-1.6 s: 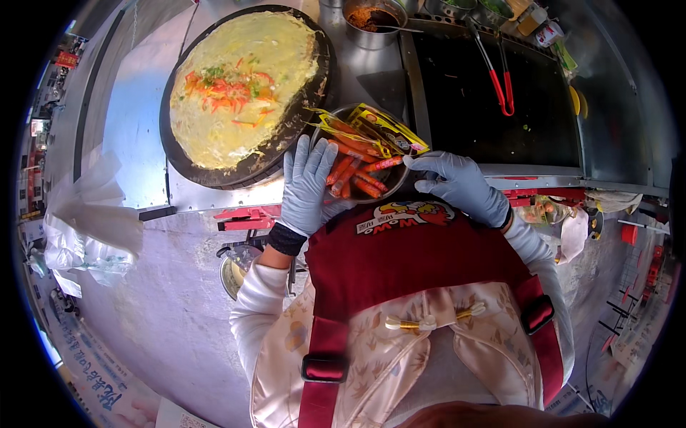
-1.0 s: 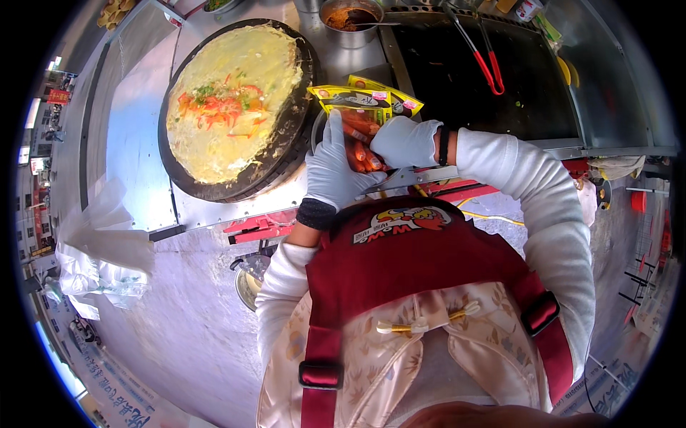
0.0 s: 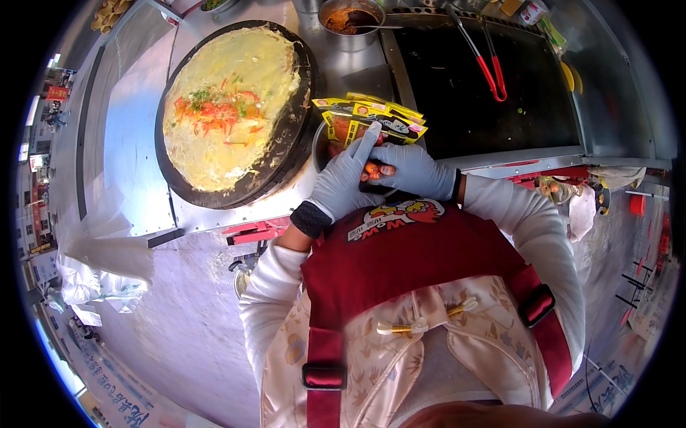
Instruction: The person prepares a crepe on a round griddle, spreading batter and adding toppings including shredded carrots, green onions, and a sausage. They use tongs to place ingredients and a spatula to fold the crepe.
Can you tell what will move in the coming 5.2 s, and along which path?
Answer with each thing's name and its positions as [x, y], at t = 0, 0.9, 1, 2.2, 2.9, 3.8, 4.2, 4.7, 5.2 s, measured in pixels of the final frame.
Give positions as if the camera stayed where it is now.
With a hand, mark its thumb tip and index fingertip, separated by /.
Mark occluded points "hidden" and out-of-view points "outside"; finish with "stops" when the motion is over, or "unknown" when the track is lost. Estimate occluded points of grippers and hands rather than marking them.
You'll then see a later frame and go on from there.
bunch of red sausages: [374, 169] [378, 193] [377, 193] [369, 186] [343, 169] [380, 176] [384, 156] [394, 145] [396, 132]
left hand: [380, 190]/[373, 125] [382, 198]/[374, 165] [383, 206]/[378, 172] [349, 171]/[359, 161] [348, 179]/[337, 149] [379, 176]/[362, 134] [372, 170]/[371, 140] [369, 154]/[370, 128] [380, 184]/[379, 129]
right hand: [371, 180]/[361, 151] [388, 196]/[372, 183] [392, 197]/[376, 189] [388, 185]/[375, 189] [342, 187]/[340, 168] [375, 188]/[375, 164] [399, 164]/[397, 141] [427, 170]/[423, 155] [394, 169]/[409, 162]

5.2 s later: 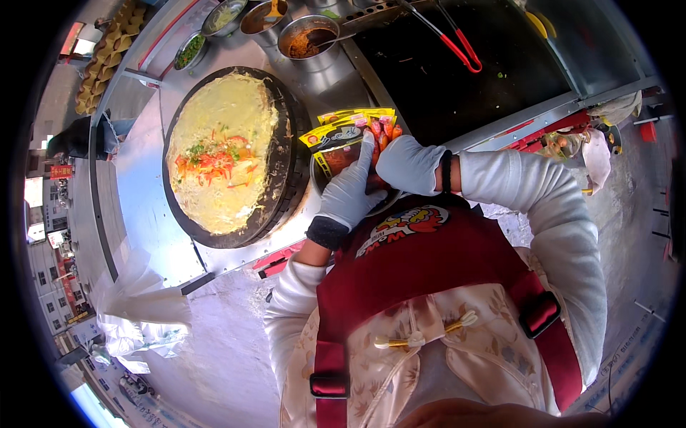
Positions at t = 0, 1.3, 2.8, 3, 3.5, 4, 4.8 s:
steel pot: [352, 169] [363, 172] outside outside stops
bunch of red sausages: [382, 137] [375, 142] outside stops
metal spatula with wooden handle: hidden hidden [359, 108] [359, 108] [359, 108] [361, 112] [382, 108]
left hand: [381, 190]/[365, 138] [376, 166]/[353, 143] [284, 206]/[284, 192] [288, 210]/[293, 193] [328, 216]/[337, 228] [346, 224]/[352, 233] [219, 248]/[214, 247]
right hand: [391, 173]/[403, 162] [401, 177]/[401, 173] outside outside [392, 86]/[376, 58] [386, 149]/[375, 120] [403, 116]/[406, 115]

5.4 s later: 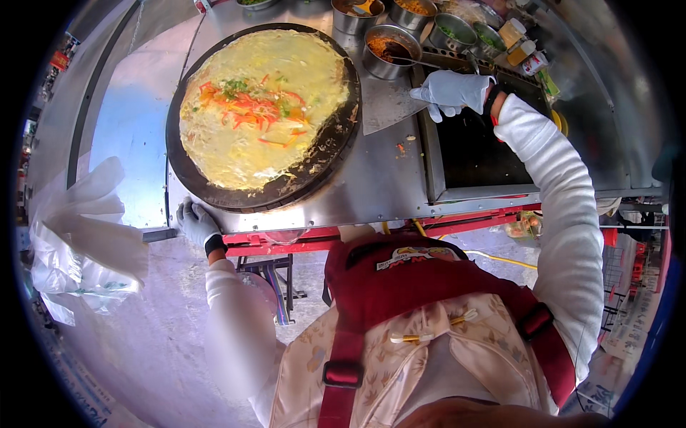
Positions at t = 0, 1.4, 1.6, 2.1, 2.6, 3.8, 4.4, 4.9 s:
metal spatula with wooden handle: [402, 107] [283, 179] [296, 174] [335, 139] [386, 136] [221, 53] [186, 123] [194, 101]
left hand: [194, 206]/[188, 200] [200, 203]/[198, 198] [191, 199]/[190, 195] [177, 191]/[178, 195] [195, 200]/[193, 194] [198, 210]/[195, 204] stops
right hand: [413, 94]/[437, 115] [294, 207]/[291, 223] [297, 207]/[284, 223] [344, 189]/[327, 205] [400, 144]/[410, 162] [231, 43]/[246, 31] [168, 98]/[161, 95] [192, 95]/[186, 86]

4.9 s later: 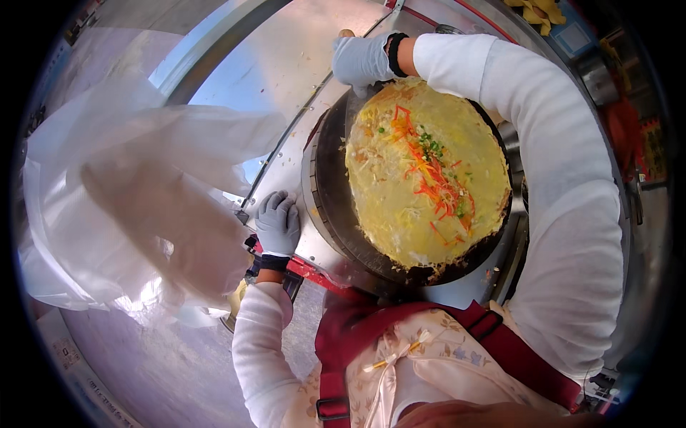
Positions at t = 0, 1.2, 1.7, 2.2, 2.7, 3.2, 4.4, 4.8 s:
metal spatula with wooden handle: [357, 98] [517, 241] [454, 267] [437, 246] [452, 281] hidden [406, 166] [438, 244]
yellow crepe with vegetable toppings: [428, 173] [428, 173] [428, 173] [437, 164] [441, 152] [454, 172] [461, 139] [465, 159]
left hand: [293, 208]/[292, 196] [290, 196]/[289, 188] [301, 235]/[299, 221] [374, 229]/[385, 201] [422, 170]/[423, 143] [431, 148]/[427, 126] [453, 133]/[453, 102] [458, 138]/[457, 108]
right hand: [368, 96]/[365, 80] [544, 257]/[530, 232] [484, 275]/[470, 254] [456, 272]/[448, 243] [475, 319]/[471, 286] [381, 207]/[385, 193] [433, 205]/[443, 194] [456, 278]/[453, 241]

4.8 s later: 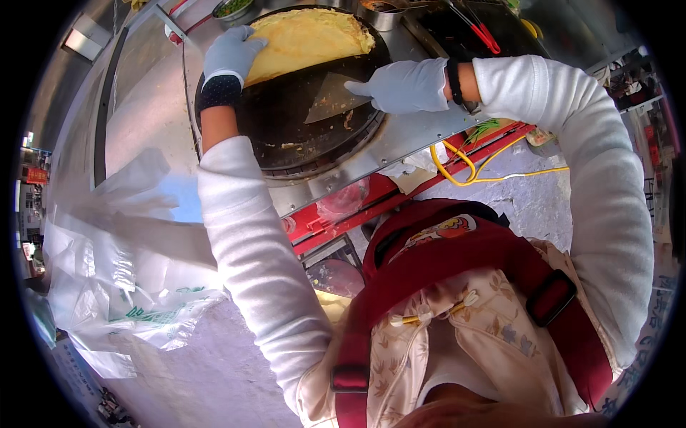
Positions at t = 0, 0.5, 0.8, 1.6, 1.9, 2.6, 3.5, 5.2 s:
metal spatula with wooden handle: [341, 96] [239, 101] [364, 75] [376, 94] [363, 26] outside [291, 14] [264, 79]
yellow crepe with vegetable toppings: [305, 42] [298, 34] [299, 30] [287, 64] [287, 82] stops
left hand: [262, 39]/[246, 30] [254, 24]/[237, 19] [248, 21]/[227, 15] [281, 118]/[273, 114] [301, 151]/[295, 139] [321, 148]/[305, 131] [338, 152]/[322, 139] [358, 129]/[332, 110]
right hand: [383, 98]/[350, 84] [267, 106]/[276, 100] [393, 73]/[362, 64] [418, 98]/[384, 77] [394, 26]/[364, 22] outside [274, 6]/[283, 5] [281, 68]/[272, 65]

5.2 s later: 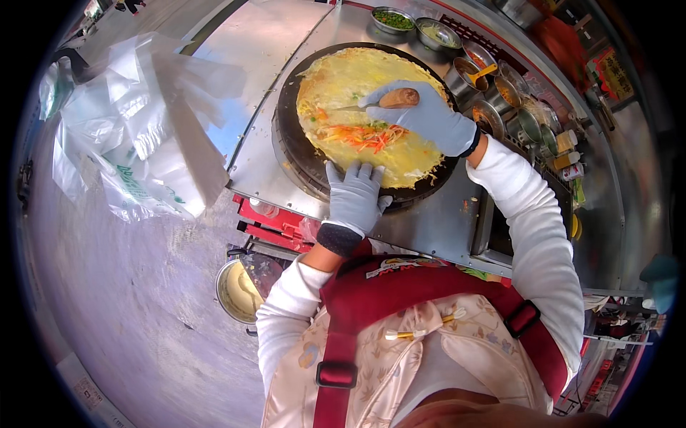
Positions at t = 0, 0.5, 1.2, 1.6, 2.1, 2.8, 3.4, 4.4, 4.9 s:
metal spatula with wooden handle: [362, 106] [415, 121] [372, 131] [337, 86] [390, 129] [449, 129] [419, 116] [455, 125] [393, 138]
left hand: [386, 198]/[382, 169] [405, 211]/[407, 182] [387, 201]/[378, 174] [389, 206]/[380, 179] [388, 204]/[382, 178] [383, 213]/[375, 189] [418, 135]/[429, 134] [386, 213]/[392, 187] [384, 206]/[383, 177]
right hand: [381, 111]/[377, 101] [428, 126]/[427, 117] [391, 139]/[390, 124] [336, 89]/[332, 86] [401, 133]/[397, 120] [453, 157]/[454, 136] [432, 150]/[420, 132] [462, 164]/[457, 166] [424, 166]/[428, 155]

